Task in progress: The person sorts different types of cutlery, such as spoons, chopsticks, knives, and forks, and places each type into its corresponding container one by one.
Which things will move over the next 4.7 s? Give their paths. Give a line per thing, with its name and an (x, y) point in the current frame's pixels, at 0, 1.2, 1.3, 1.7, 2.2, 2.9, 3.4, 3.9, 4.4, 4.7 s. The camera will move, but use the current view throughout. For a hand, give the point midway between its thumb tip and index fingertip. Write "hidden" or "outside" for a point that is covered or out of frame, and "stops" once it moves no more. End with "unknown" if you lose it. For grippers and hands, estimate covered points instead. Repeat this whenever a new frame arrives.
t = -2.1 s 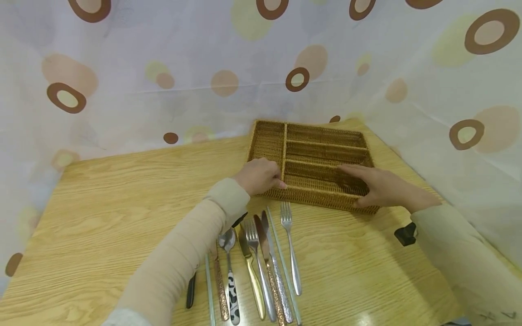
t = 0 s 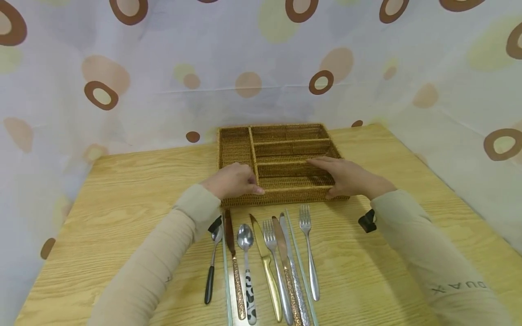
silver fork: (309, 248) (309, 248) (309, 248) (309, 248) (309, 248) (309, 248) (309, 248) (309, 248) (330, 258) (330, 259)
left hand: (266, 192) (236, 167) (224, 166) (229, 177) stops
right hand: (320, 178) (321, 178) (320, 178) (320, 178) (321, 177) (322, 179) (340, 193) (337, 244) (336, 247) (336, 249)

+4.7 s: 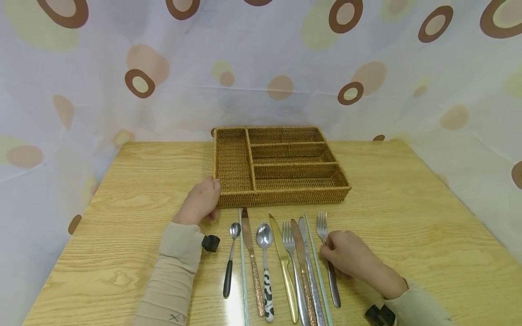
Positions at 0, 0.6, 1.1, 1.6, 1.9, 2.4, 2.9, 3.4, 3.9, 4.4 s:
silver fork: (328, 256) (333, 256) (338, 249) (343, 228) (337, 216) (317, 188) (308, 182) (300, 180) (290, 188) (286, 188)
right hand: (330, 249) (336, 250) (339, 241) (340, 222) (334, 214) (320, 190) (311, 179) (303, 179) (297, 183) (299, 187)

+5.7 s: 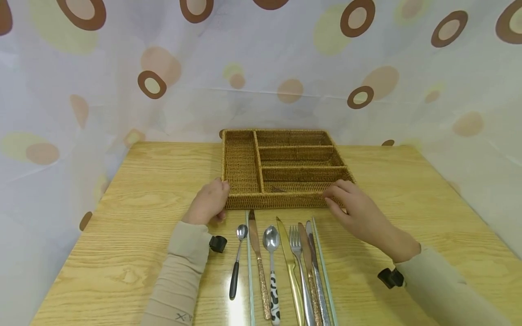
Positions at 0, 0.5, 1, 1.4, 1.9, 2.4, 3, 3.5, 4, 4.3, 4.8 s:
pale blue chopstick: (325, 276) (325, 276) (325, 275) (326, 275) (335, 273) (341, 265) (328, 236) (301, 198) (286, 183) (272, 169) (257, 165)
right hand: (327, 199) (328, 244) (331, 275) (334, 278) (345, 282) (351, 275) (339, 247) (313, 213) (296, 192) (281, 184) (264, 175)

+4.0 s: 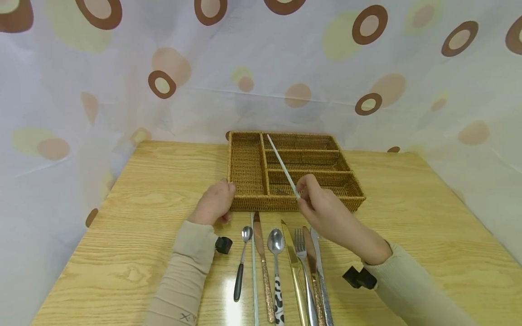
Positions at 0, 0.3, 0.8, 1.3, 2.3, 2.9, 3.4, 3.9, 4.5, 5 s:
pale blue chopstick: (292, 186) (279, 172) (263, 167) (257, 165) (252, 164) (253, 168) stops
right hand: (301, 195) (287, 187) (270, 177) (258, 176) (254, 174) (253, 181) (254, 181) (271, 187) (309, 222) (324, 272)

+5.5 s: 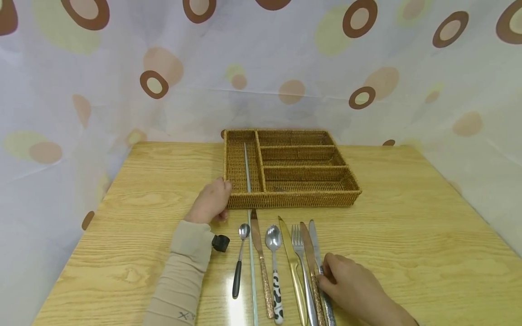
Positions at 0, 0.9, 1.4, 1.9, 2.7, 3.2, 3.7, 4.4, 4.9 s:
silver table knife: (321, 274) (345, 265) (351, 266) (353, 265) (354, 265) (360, 258) (354, 224) (328, 186) (316, 169)
right hand: (328, 274) (353, 271) (360, 271) (361, 270) (362, 268) (365, 263) (356, 227) (335, 190) (321, 173)

